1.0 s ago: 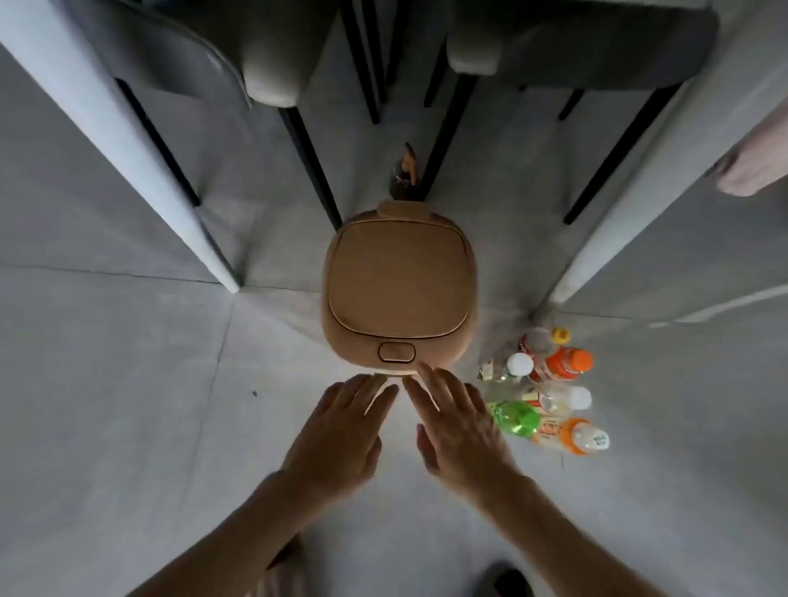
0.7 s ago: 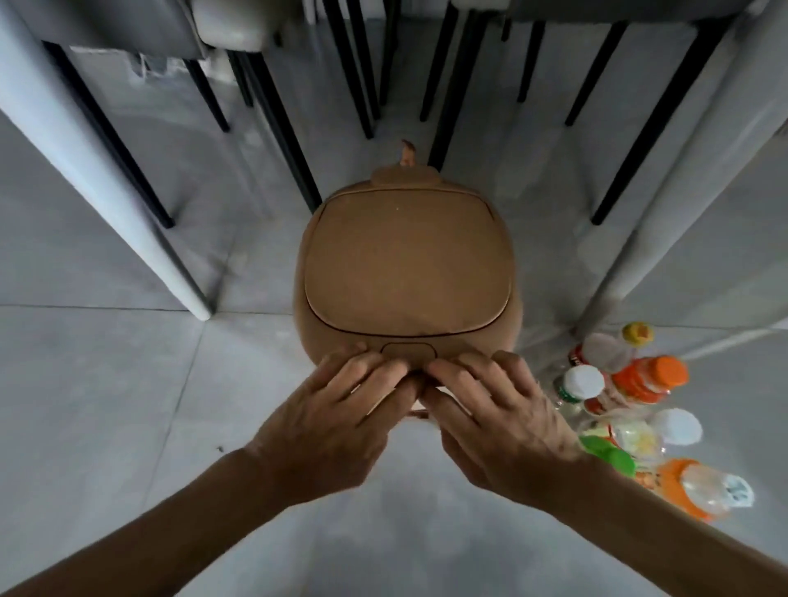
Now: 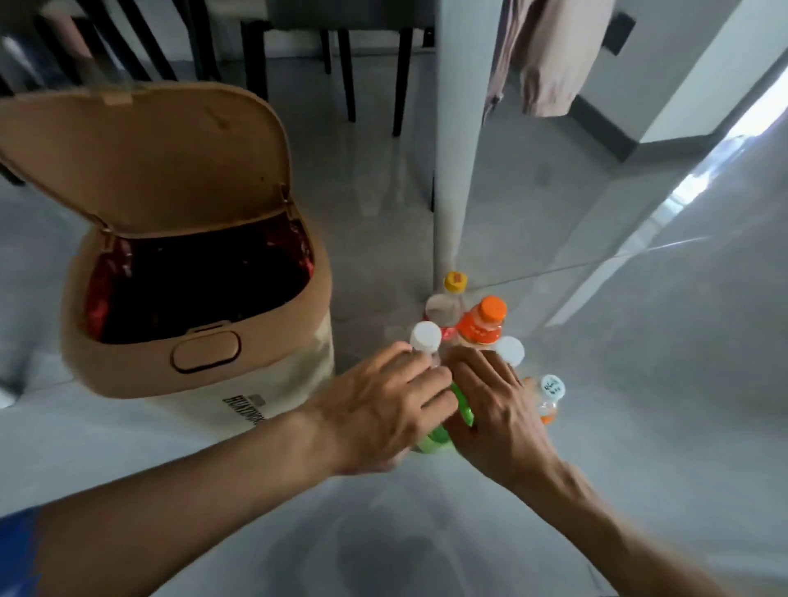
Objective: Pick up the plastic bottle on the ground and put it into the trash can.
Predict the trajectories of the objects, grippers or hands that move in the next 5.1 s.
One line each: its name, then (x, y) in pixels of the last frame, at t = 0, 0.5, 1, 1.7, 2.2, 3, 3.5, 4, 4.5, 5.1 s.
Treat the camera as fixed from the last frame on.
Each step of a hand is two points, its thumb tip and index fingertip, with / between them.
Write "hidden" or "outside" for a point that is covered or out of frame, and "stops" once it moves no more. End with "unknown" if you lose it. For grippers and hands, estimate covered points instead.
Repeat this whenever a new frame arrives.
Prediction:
green plastic bottle: (443, 425) (449, 413) (457, 375) (230, 260) (264, 246) stops
clear white-capped bottle with green and white label: (425, 343) (433, 362) (410, 340) (178, 289) (180, 283) (184, 274) stops
yellow-capped bottle with red label: (446, 308) (446, 308) (446, 308) (446, 308) (446, 308) (448, 257) (62, 189) (44, 145) (171, 294) (225, 284)
orange-capped bottle with white label: (478, 327) (478, 327) (478, 327) (478, 327) (478, 327) (478, 274) (240, 190) (268, 296) (271, 292) (275, 278)
left hand: (411, 410)/(431, 397) (418, 369)/(448, 320) (434, 307)/(439, 274) (162, 278)/(163, 279) (268, 212)/(271, 202) (474, 234)/(471, 201) (44, 28)/outside outside (156, 256)/(179, 220) (476, 332)/(489, 303)
right hand: (446, 398)/(439, 372) (451, 411)/(453, 381) (463, 334)/(475, 306) (232, 233)/(233, 217) (307, 218)/(314, 216) (483, 255)/(492, 219) (227, 89)/(270, 49) (257, 276)/(253, 273) (251, 259)/(248, 258) (500, 325)/(512, 292)

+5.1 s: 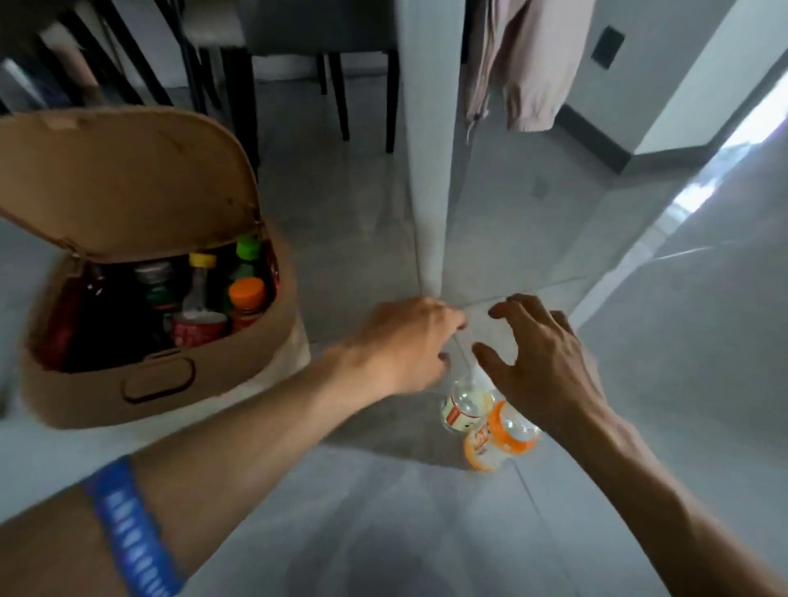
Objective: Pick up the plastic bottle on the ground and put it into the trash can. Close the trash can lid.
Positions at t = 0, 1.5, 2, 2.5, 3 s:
brown trash can lid: (129, 182) (129, 182) (129, 182) (129, 182) (153, 278)
clear white-capped bottle with cream and red label: (467, 402) (128, 325) (112, 328) (46, 332) hidden
orange-labelled bottle with printed white cap: (499, 436) (180, 299) (210, 323) (172, 334) hidden
left hand: (449, 355)/(463, 324) (103, 308)/(106, 281) (119, 278)/(118, 271) outside (85, 367)/(93, 347)
right hand: (473, 347)/(488, 312) (121, 267)/(144, 246) (188, 323)/(215, 313) (129, 165)/(135, 103) (182, 346)/(201, 336)

